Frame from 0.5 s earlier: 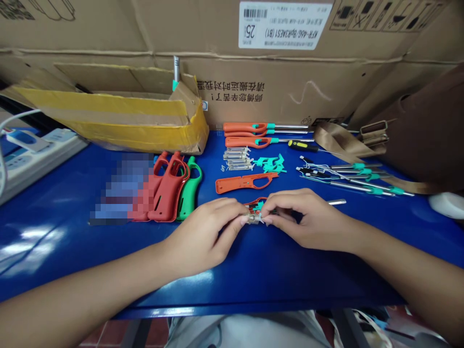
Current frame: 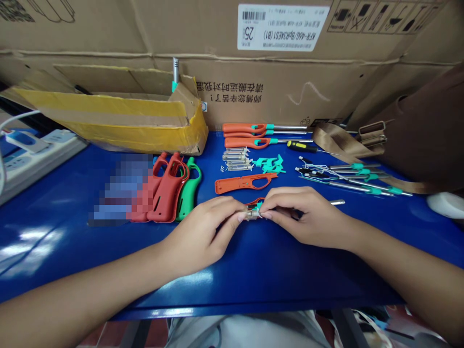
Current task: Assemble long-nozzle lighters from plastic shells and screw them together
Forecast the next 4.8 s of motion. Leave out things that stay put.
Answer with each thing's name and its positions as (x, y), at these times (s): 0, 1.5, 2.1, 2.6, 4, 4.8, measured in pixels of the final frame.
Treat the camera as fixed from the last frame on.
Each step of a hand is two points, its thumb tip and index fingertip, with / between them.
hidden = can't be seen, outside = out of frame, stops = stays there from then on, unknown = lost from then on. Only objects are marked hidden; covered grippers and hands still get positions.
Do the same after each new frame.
small metal igniter part: (252, 215) (253, 212) (242, 217) (242, 215) (241, 209) (244, 208)
left hand: (246, 217)/(254, 219) (247, 215)/(254, 217) (237, 220)/(241, 217) (237, 214)/(239, 214) (237, 211)/(238, 203) (238, 213)/(249, 210)
right hand: (265, 212)/(259, 219) (266, 211)/(262, 218) (265, 222)/(251, 209) (265, 230)/(247, 213) (266, 222)/(247, 195) (276, 202)/(272, 207)

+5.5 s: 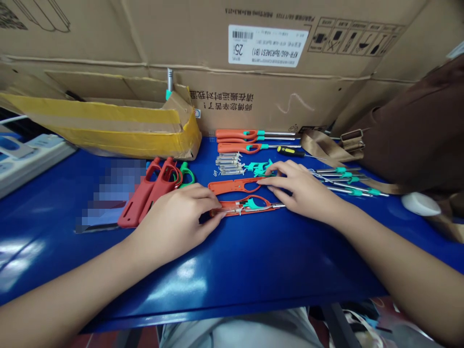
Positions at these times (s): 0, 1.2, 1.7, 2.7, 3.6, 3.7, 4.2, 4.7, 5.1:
orange lighter body with long metal nozzle: (246, 206) (251, 210) (250, 210) (248, 212) (251, 209) (250, 211) (247, 215) (251, 209) (251, 204)
orange plastic cover shell half: (236, 186) (241, 204) (240, 206) (241, 208) (240, 206) (239, 207) (237, 212) (239, 208) (240, 203)
left hand: (224, 212)/(224, 212) (234, 217)/(239, 199) (228, 216)/(231, 201) (230, 217)/(231, 203) (233, 194)/(224, 219) (232, 192)/(233, 219) (235, 225)/(247, 212) (231, 222)/(238, 205) (228, 213)/(234, 199)
right hand: (272, 186)/(258, 184) (257, 214)/(249, 195) (255, 214)/(247, 196) (258, 217)/(252, 208) (262, 221)/(253, 194) (262, 219)/(252, 198) (254, 220)/(250, 218) (270, 205)/(274, 211) (286, 165)/(279, 158)

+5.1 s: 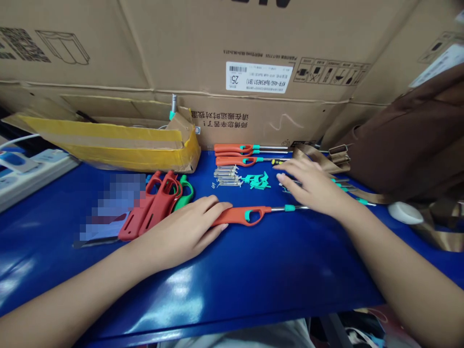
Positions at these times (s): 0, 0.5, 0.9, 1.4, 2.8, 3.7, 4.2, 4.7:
orange lighter body with long metal nozzle: (248, 216) (249, 218) (254, 224) stops
orange plastic cover shell half: (238, 215) (239, 218) (244, 222) stops
black and yellow screwdriver: (279, 163) (287, 165) (287, 167) (285, 166) (249, 206) (281, 191) stops
left hand: (227, 225)/(232, 211) (219, 227)/(221, 217) (222, 229)/(225, 220) (229, 235)/(231, 222) (228, 237)/(233, 219) (227, 217)/(230, 224) (225, 207)/(227, 220) (225, 207)/(227, 221)
right hand: (279, 178)/(273, 171) (289, 171)/(287, 163) (284, 170)/(283, 163) (285, 168)/(278, 162) (255, 211)/(236, 206) (279, 185)/(282, 182) (283, 183)/(285, 180) (283, 182)/(284, 180)

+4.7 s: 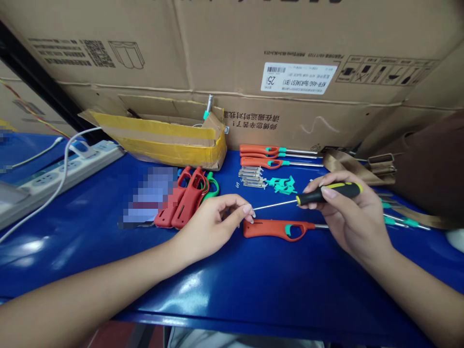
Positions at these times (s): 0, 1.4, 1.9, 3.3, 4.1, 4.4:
orange lighter body with long metal nozzle: (286, 229) (284, 229) (288, 237) stops
orange plastic cover shell half: (274, 228) (273, 229) (278, 236) stops
black and yellow screwdriver: (323, 194) (338, 173) (325, 209) (312, 218) (309, 214) (310, 215)
left hand: (254, 207)/(254, 221) (259, 242)/(260, 209) (264, 255)/(262, 234) (264, 254)/(266, 234) stops
right hand: (321, 188)/(323, 186) (324, 176)/(334, 148) (300, 209)/(316, 184) (282, 226)/(303, 185) (285, 227)/(304, 178) (293, 228)/(308, 180)

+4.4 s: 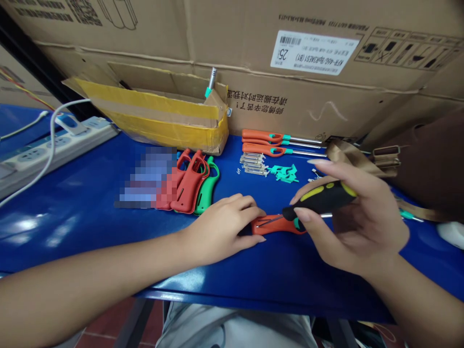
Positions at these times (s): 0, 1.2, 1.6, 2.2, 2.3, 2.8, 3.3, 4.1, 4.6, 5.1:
black and yellow screwdriver: (319, 199) (318, 213) (316, 208) (312, 202) (320, 208) (315, 203) (310, 209) (314, 213) (308, 199) (308, 210)
right hand: (297, 213)/(323, 160) (294, 220)/(314, 173) unknown

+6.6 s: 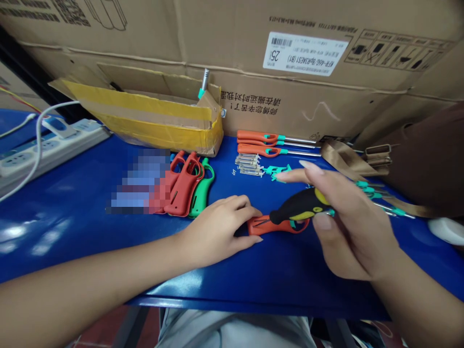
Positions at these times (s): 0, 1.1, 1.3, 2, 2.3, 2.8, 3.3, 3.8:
orange lighter body with long metal nozzle: (282, 227) (280, 228) (281, 228) (280, 228) (278, 229) (280, 227) (269, 228) (279, 226)
black and yellow screwdriver: (299, 206) (293, 209) (295, 209) (296, 209) (293, 214) (297, 204) (296, 214) (294, 208)
right hand: (310, 220)/(296, 171) (298, 215)/(284, 191) (300, 221)/(289, 183) (299, 223)/(287, 183) (292, 225)/(283, 185) (297, 217)/(289, 171) (289, 223)/(281, 192) (301, 217)/(283, 189)

